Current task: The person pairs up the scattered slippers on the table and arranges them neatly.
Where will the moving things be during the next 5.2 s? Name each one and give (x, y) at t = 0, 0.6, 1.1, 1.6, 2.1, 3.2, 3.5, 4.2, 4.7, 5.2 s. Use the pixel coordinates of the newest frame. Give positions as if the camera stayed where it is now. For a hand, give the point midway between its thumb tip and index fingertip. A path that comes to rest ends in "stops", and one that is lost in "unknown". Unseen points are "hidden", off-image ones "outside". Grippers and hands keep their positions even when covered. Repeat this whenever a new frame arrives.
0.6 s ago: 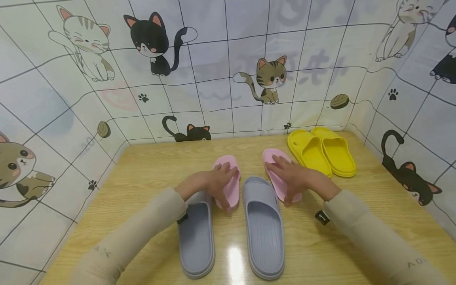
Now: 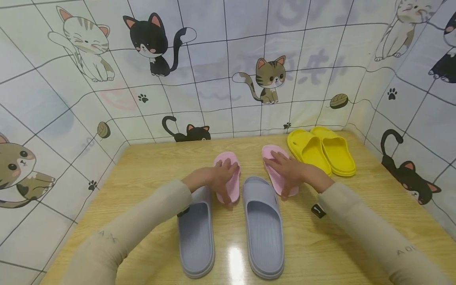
pink slipper: (227, 178) (227, 174) (228, 172) (229, 170) (230, 166) (233, 158) (235, 157) (238, 156) (240, 155) (242, 155)
pink slipper: (280, 170) (280, 166) (280, 162) (280, 159) (280, 157) stops
left hand: (239, 184) (239, 180) (239, 179) (239, 175) (240, 171) (244, 162) (246, 160) (249, 160) (252, 160) (254, 159)
right hand: (275, 178) (275, 173) (275, 168) (276, 165) (275, 162) stops

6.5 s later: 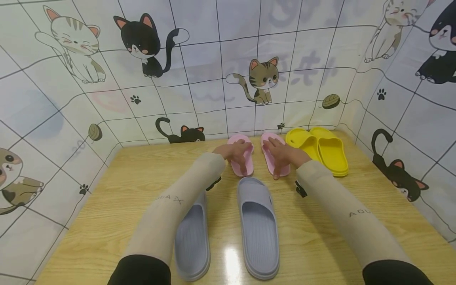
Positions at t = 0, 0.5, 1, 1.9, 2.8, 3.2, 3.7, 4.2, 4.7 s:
left hand: (253, 158) (254, 159) (255, 158) (260, 158) (263, 155) (249, 155) (221, 171) (207, 192) (201, 202)
right hand: (270, 159) (271, 159) (271, 159) (271, 159) (271, 155) (268, 160) (254, 183) (253, 193) (250, 200)

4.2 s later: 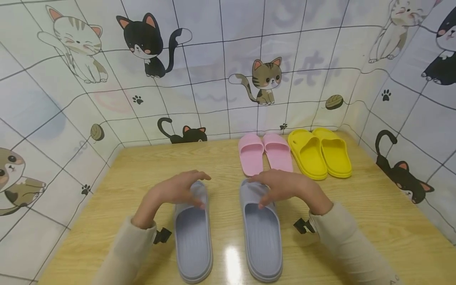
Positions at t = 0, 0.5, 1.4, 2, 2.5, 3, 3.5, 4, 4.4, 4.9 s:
gray slipper: (193, 230) (193, 230) (196, 217) (198, 212) (198, 212) (198, 212) (197, 212) (198, 208) (199, 205) (199, 197)
gray slipper: (261, 229) (260, 229) (238, 214) (235, 208) (235, 208) (234, 209) (232, 208) (231, 206) (230, 202) (229, 194)
left hand: (210, 193) (203, 203) (207, 192) (206, 190) (209, 202) (211, 217) (211, 223) unknown
right hand: (256, 195) (253, 201) (231, 190) (229, 188) (226, 198) (224, 222) (224, 227) (222, 224) (220, 218) (219, 209)

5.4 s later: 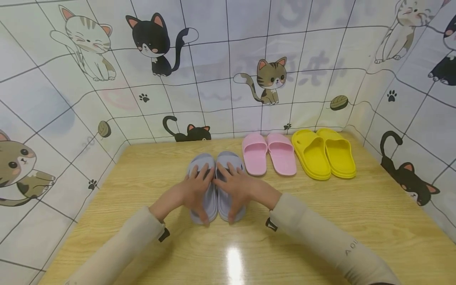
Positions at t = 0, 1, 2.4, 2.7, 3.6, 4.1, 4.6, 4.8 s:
gray slipper: (231, 186) hidden hidden (230, 175) (230, 173) (229, 172) stops

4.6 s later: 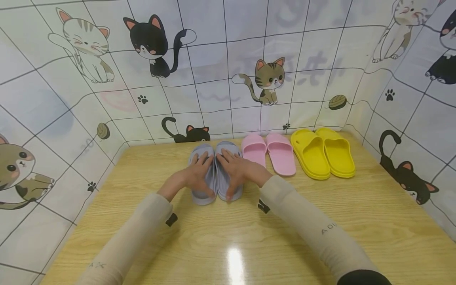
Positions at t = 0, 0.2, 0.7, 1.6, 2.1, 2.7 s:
gray slipper: (203, 174) (203, 173) (203, 171) (204, 167) stops

